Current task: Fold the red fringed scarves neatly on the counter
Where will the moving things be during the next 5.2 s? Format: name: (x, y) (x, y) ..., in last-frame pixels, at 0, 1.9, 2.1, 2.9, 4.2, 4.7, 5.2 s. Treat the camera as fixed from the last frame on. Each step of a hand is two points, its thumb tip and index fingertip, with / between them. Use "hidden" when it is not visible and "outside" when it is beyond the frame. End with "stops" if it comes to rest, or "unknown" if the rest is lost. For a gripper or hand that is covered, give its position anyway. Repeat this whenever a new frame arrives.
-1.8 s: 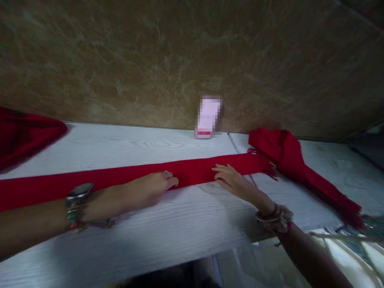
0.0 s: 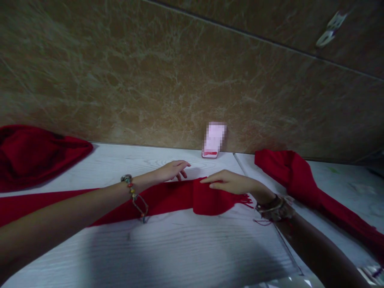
red fringed scarf: (153, 198) (176, 157) (150, 174) (172, 174) (153, 171) hidden hidden
left hand: (189, 163)/(190, 168) (131, 130)/(135, 130) (91, 147)/(89, 145) (139, 172)/(146, 162) (90, 174)/(98, 154) unknown
right hand: (208, 186)/(198, 186) (222, 165)/(218, 161) (206, 177)/(202, 170) (244, 167)/(250, 170) (164, 182)/(156, 170) unknown

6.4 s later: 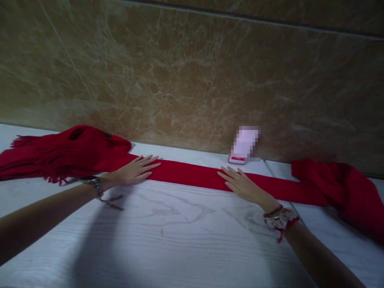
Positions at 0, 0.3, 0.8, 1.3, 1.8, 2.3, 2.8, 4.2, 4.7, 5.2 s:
red fringed scarf: (183, 174) (183, 174) (183, 174) (197, 170) (200, 169) (192, 168) (184, 167) (184, 167) (183, 167) (176, 168)
left hand: (152, 173)/(160, 165) (188, 176)/(194, 164) (203, 180)/(207, 176) (236, 195)/(247, 192) (240, 182)/(248, 182) (235, 172)/(240, 169) (224, 181)/(228, 171) (208, 183)/(216, 180) (230, 192)/(237, 187) (228, 188)/(234, 182)
right hand: (226, 184)/(217, 175) (233, 183)/(226, 172) (286, 189)/(277, 184) (290, 185)/(288, 182) (308, 186)/(300, 184) (251, 200)/(243, 196) (245, 195)/(237, 181) (243, 188)/(243, 169) (247, 178)/(243, 168) (241, 185)/(240, 172)

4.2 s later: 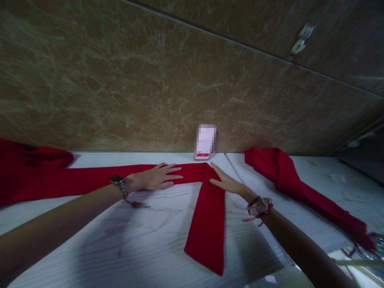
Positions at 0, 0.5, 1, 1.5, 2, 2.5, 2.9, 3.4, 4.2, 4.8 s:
red fringed scarf: (144, 171) (147, 172) (139, 175) (139, 175) (139, 175) (120, 179) (181, 178) (191, 189) (193, 193) (190, 188)
left hand: (174, 183)/(183, 179) (195, 187)/(203, 182) (193, 184)/(200, 177) (123, 182)/(133, 170) (26, 184)/(37, 167) (20, 145)/(22, 145) (162, 169)/(176, 178) (201, 176)/(199, 180) (199, 171)/(197, 178) (188, 186)/(188, 170)
right hand: (207, 181)/(206, 164) (211, 171)/(207, 163) (206, 179)/(204, 167) (152, 183)/(147, 167) (124, 193)/(119, 179) (129, 187)/(119, 179) (202, 194)/(193, 195) (215, 188)/(214, 195) (203, 176)/(201, 176) (214, 201)/(214, 194)

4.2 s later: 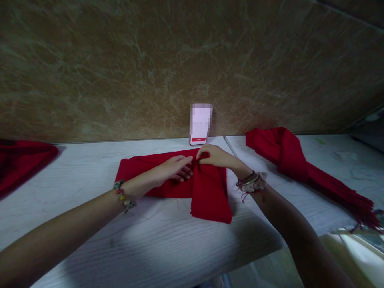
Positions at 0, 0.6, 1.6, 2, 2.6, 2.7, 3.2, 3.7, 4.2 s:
red fringed scarf: (189, 180) (186, 176) (202, 187) (197, 185) (154, 172) (153, 172) (158, 172) (155, 174) (155, 174)
left hand: (192, 158)/(191, 165) (182, 174)/(183, 157) (200, 199)/(200, 171) (176, 201)/(186, 184) (138, 195)/(142, 178) (141, 203)/(148, 180) (149, 179)/(154, 172) (145, 179)/(152, 178) (147, 201)/(152, 185)
right hand: (199, 162)/(196, 163) (210, 188)/(210, 181) (267, 193)/(262, 187) (214, 162)/(216, 152) (174, 147)/(168, 137) (174, 146)/(166, 137) (170, 179)/(166, 175) (167, 163)/(161, 160) (176, 167)/(166, 164)

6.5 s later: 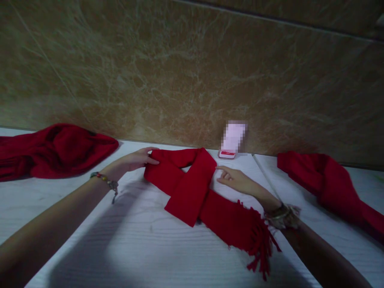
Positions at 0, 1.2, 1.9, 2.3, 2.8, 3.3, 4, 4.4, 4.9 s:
red fringed scarf: (195, 190) (190, 190) (190, 190) (190, 190) (186, 193) (191, 189) (189, 187) stops
left hand: (162, 164)/(162, 154) (184, 189)/(188, 175) unknown
right hand: (217, 180)/(211, 170) (211, 194)/(205, 179) (204, 183)/(196, 174) (204, 185)/(196, 175) (203, 224)/(194, 214) (220, 220)/(216, 200) (238, 221)/(229, 205) (218, 226)/(212, 213) (221, 233)/(213, 224)

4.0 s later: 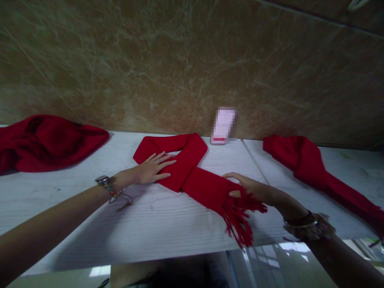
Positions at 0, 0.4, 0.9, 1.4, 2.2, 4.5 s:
red fringed scarf: (185, 170) (186, 168) (186, 168) (186, 168) (183, 171) (328, 162)
left hand: (169, 175)/(175, 162) (186, 197)/(194, 192) (186, 196)/(199, 190) (186, 207)/(201, 197) (153, 148)/(148, 138) (284, 138)/(280, 135)
right hand: (229, 193)/(220, 183) (212, 200)/(206, 191) (214, 205)/(207, 199) (226, 217)/(211, 202) (201, 149)/(198, 146) unknown

